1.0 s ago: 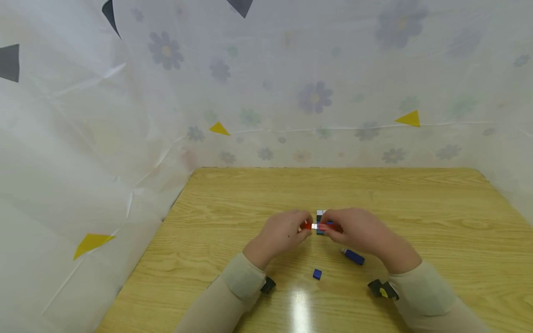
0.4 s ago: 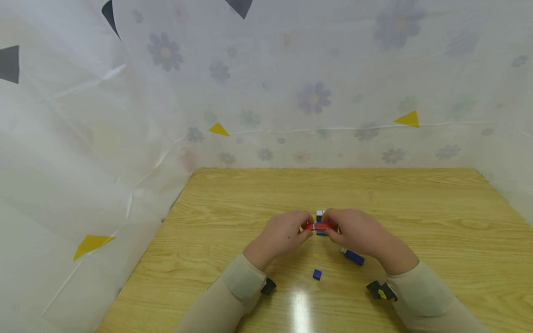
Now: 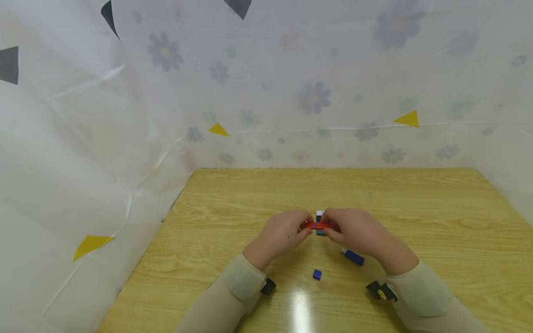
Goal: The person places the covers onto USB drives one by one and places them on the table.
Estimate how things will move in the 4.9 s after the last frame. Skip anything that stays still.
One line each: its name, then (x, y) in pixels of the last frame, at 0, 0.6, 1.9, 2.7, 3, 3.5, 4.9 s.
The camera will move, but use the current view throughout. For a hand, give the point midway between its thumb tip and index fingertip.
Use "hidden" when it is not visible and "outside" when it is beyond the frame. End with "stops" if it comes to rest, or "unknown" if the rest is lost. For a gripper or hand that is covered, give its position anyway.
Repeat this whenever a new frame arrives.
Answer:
red USB drive: (321, 226) (321, 227) (327, 238) stops
red USB cap: (310, 225) (311, 226) (319, 238) stops
dark blue USB cap: (317, 275) (317, 275) (317, 275) (317, 275) (317, 275) (317, 273) (305, 227)
left hand: (315, 230) (315, 230) (313, 231) (321, 253) (321, 276) (318, 275) (310, 230)
right hand: (325, 232) (324, 232) (336, 240) (342, 229) (343, 229) (343, 230) (360, 256)

